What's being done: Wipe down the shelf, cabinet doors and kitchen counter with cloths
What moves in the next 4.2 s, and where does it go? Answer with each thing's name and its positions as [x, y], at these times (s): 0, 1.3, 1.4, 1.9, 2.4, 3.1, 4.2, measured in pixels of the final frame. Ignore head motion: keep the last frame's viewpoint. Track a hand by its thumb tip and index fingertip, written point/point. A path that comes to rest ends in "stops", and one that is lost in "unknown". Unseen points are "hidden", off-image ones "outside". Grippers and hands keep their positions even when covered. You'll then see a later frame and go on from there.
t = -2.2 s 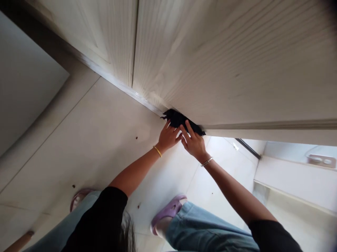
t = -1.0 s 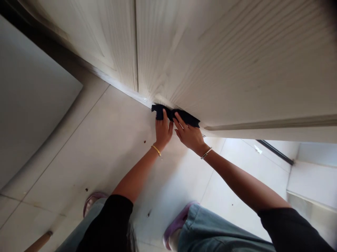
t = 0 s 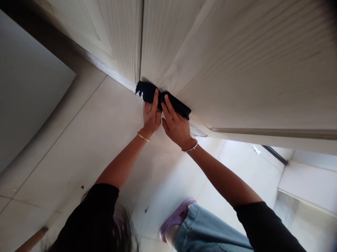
dark navy cloth: [163, 99] [166, 108] [167, 109] [167, 110] [167, 107] [168, 111] [168, 110]
left hand: [160, 109]/[157, 91] [141, 94]/[136, 85] [142, 92]/[136, 87] [151, 88]/[149, 89] [151, 87]/[150, 92] [151, 88]/[151, 94] [149, 85]/[150, 90]
right hand: [166, 119]/[161, 101] [177, 124]/[171, 109] [176, 123]/[170, 109] [174, 122]/[169, 111] stops

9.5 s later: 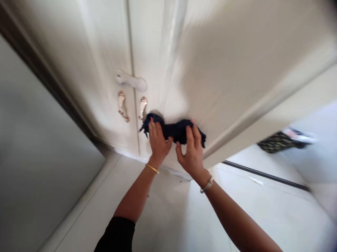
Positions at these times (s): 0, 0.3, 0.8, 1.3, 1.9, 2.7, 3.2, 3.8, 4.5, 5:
dark navy cloth: [173, 131] [188, 86] [203, 141] outside [235, 132] [225, 141] [205, 157] [204, 158] [185, 155] [181, 157]
left hand: [171, 134]/[157, 120] [202, 93]/[174, 65] [208, 154]/[208, 137] outside [237, 150]/[244, 128] [224, 157]/[222, 140] [211, 170]/[206, 154] [211, 172]/[205, 157] [190, 164]/[184, 151] [184, 165]/[179, 154]
right hand: [178, 142]/[185, 124] [199, 103]/[206, 76] [206, 154]/[205, 142] outside [230, 146]/[226, 130] [225, 154]/[221, 140] [207, 168]/[204, 158] [208, 173]/[205, 161] [190, 165]/[185, 154] [185, 167]/[179, 157]

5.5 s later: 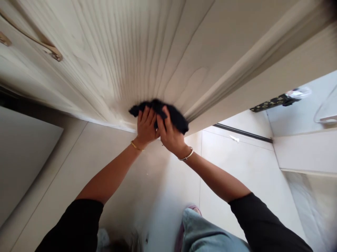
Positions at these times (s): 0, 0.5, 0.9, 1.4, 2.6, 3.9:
dark navy cloth: [159, 113] [144, 87] [152, 122] [150, 119] [154, 118] [160, 123]
left hand: [163, 124]/[158, 111] [151, 109]/[144, 91] [157, 130]/[154, 117] [155, 127]/[152, 113] [159, 125]/[157, 113] [150, 111]/[147, 111]
right hand: [161, 128]/[152, 114] [149, 114]/[132, 95] [154, 132]/[148, 120] [153, 131]/[146, 117] [159, 136]/[156, 119] [171, 148]/[175, 133]

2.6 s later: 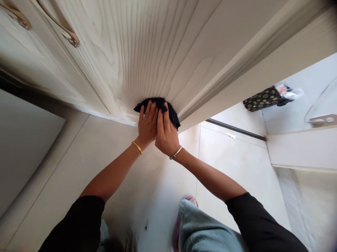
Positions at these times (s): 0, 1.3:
dark navy cloth: [157, 109] [164, 113]
left hand: [162, 117]/[160, 105] [155, 101]/[151, 102]
right hand: [162, 126]/[161, 108] [174, 137]/[178, 121]

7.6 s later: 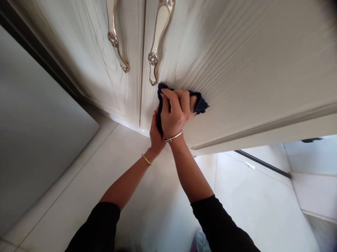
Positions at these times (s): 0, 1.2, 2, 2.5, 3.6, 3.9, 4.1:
dark navy cloth: [178, 105] [182, 103] [184, 95] [197, 73] [189, 74] [180, 107] [175, 107]
right hand: [156, 102]/[158, 88] [168, 87]/[165, 94] [165, 88]/[162, 96] [170, 77]/[168, 84] [170, 58]/[171, 64] [175, 112]/[176, 101] [169, 115]/[169, 98]

